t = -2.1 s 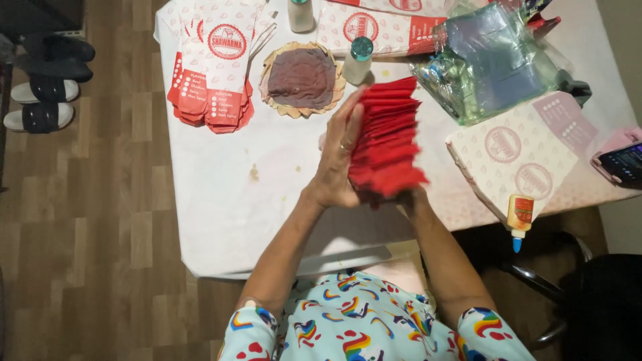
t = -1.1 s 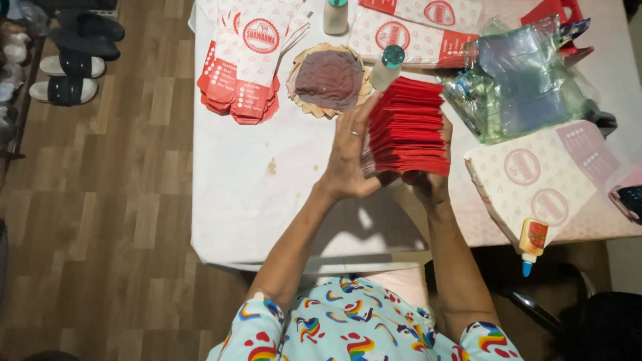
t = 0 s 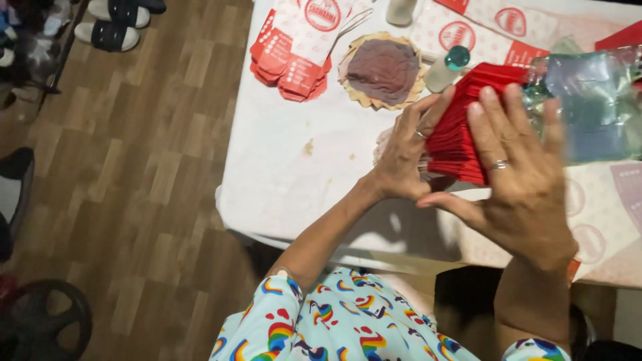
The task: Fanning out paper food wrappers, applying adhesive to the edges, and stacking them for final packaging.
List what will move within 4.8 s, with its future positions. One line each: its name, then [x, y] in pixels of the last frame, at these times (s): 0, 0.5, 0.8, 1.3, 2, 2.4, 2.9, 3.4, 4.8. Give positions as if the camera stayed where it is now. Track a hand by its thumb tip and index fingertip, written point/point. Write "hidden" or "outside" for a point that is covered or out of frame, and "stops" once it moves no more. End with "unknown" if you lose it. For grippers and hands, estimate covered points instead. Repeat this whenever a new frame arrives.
stack of red-and-white paper wrappers: [456, 135] [460, 151] [467, 171] [459, 178] [475, 196] [466, 169] [466, 176] [472, 165] [482, 162]
left hand: [458, 183]/[446, 97] [443, 173]/[450, 112] [345, 122]/[342, 90] [286, 84]/[289, 76] [472, 170]/[494, 156] [476, 228]/[472, 126] [478, 213]/[466, 127] [467, 195]/[455, 112] [471, 200]/[458, 109]
right hand: [418, 217]/[479, 106] [466, 182]/[474, 160] [469, 177]/[520, 158] [484, 191]/[514, 171] [528, 187]/[482, 129] [474, 184]/[489, 131] [438, 200]/[530, 128] [467, 233]/[615, 136] [542, 104]/[538, 112]

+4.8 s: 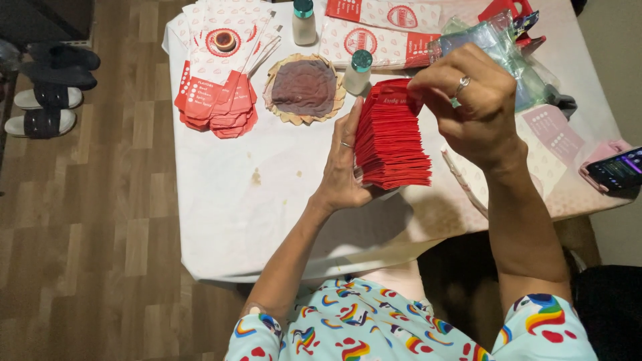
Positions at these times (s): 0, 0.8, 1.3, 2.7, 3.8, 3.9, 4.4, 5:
left hand: [399, 178]/[355, 103] [398, 175]/[355, 102] [397, 177]/[356, 104] [395, 177]/[351, 94] [396, 183]/[352, 114] [399, 191]/[362, 121] [392, 195]/[358, 113] [373, 158]/[362, 100]
right hand: [414, 81]/[412, 88] [408, 88]/[406, 75] [400, 71]/[407, 71] [367, 179]/[378, 157] [370, 183]/[394, 137] [370, 184]/[398, 134] [373, 184]/[424, 105] [374, 146]/[393, 120]

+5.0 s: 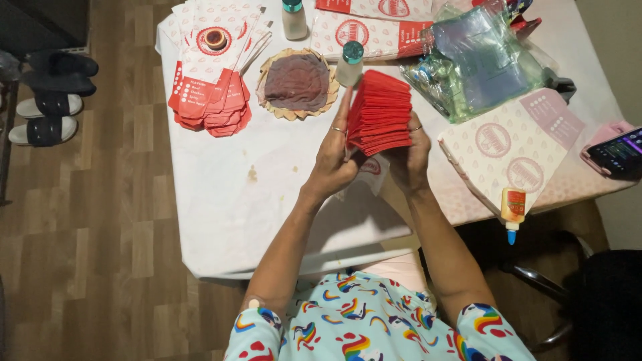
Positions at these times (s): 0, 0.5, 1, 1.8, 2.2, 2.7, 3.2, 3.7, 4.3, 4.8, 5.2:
stack of red-and-white paper wrappers: [377, 125] [373, 150] [372, 161] [379, 139] [377, 141] [372, 137] [369, 132] [423, 135] [376, 114] [380, 140] [379, 131]
left hand: [367, 149]/[351, 90] [367, 164]/[359, 156] [356, 173]/[358, 158] [378, 166]/[369, 153] [378, 165]/[366, 140] [377, 161]/[364, 138] [367, 151]/[361, 136] [325, 131]/[329, 103] [365, 139]/[363, 121] [386, 176]/[353, 110] [372, 156]/[352, 108]
right hand: [367, 137]/[385, 109] [382, 145]/[391, 133] [372, 155]/[379, 143] [376, 159]/[380, 152] [382, 157]/[385, 147] [380, 149]/[382, 139] [374, 143]/[380, 131] [444, 135]/[444, 115] [384, 133]/[419, 92] [359, 165]/[369, 155] [370, 155]/[383, 145]

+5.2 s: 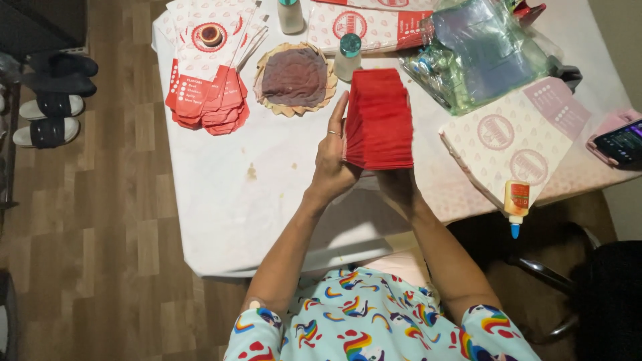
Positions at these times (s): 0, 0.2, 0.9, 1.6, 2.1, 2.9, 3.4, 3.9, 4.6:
stack of red-and-white paper wrappers: [378, 125] [379, 135] [362, 184] [366, 164] [363, 152] [367, 158] [374, 171] [382, 114] [402, 141]
left hand: [372, 151]/[350, 103] [377, 159]/[367, 142] [355, 164]/[334, 132] [305, 189]/[310, 141] [334, 186]/[322, 151] [330, 182]/[325, 155] [315, 185]/[323, 152] [383, 159]/[367, 128] [372, 155]/[368, 153]
right hand: [370, 150]/[382, 140] [375, 150]/[386, 142] [361, 181]/[367, 170] [370, 163]/[374, 160] [352, 182]/[349, 123] [375, 190]/[364, 135] [412, 172]/[417, 169] [379, 166]/[392, 145] [376, 162]/[392, 144]

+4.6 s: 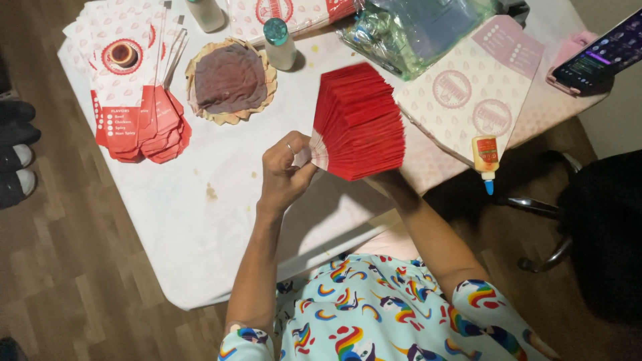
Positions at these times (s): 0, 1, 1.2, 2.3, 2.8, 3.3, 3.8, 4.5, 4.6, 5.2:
stack of red-and-white paper wrappers: [351, 130] [339, 138] [332, 157] [309, 186] [308, 139] [312, 123] [308, 112] [306, 109] stops
green-tinted pack of plastic bags: [421, 28] [421, 28] [421, 28] [421, 28] [421, 28] [421, 28] [419, 12] [407, 5] [409, 9] outside
left hand: [323, 154]/[317, 154] [328, 181]/[307, 146] [314, 171]/[305, 170] [319, 170]/[306, 155] [317, 114]/[305, 102] [314, 111]/[300, 115] stops
right hand: [331, 157]/[343, 134] [330, 174]/[337, 152] [325, 169]/[335, 148] [319, 172]/[325, 168] [317, 123]/[327, 123] [428, 4]/[417, 2] outside [410, 1]/[409, 6] outside [403, 18]/[403, 16]

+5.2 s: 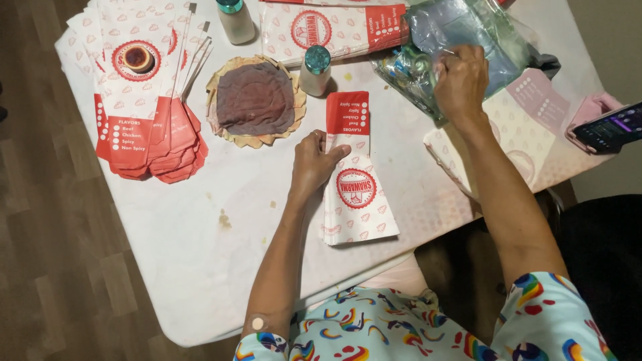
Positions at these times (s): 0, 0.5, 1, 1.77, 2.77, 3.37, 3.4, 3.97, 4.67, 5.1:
stack of red-and-white paper wrappers: [354, 170] [352, 174] [351, 176] [356, 200] [356, 200] [356, 200] [356, 200] [362, 175] [373, 173] [391, 164]
clear plastic bag: hidden [465, 66] [461, 69] [354, 155] [271, 227] [276, 216] [277, 215] [235, 236] stops
green-tinted pack of plastic bags: [461, 42] [451, 52] [440, 67] [466, 131] stops
left hand: [347, 148]/[331, 153] [347, 148]/[330, 152] [346, 148]/[330, 151] [301, 137]/[268, 116] [332, 209]/[320, 210] [217, 196]/[221, 190] [221, 196]/[226, 191] [353, 166]/[329, 160] [360, 187]/[353, 164] [366, 202]/[349, 175]
right hand: [442, 64]/[441, 62] [451, 53]/[463, 54] [458, 25]/[467, 27] [463, 103]/[462, 97] [344, 176]/[354, 176] [335, 177]/[348, 169] [335, 179]/[349, 163] [350, 158]/[371, 147] [357, 166]/[369, 146] [368, 182]/[376, 165]

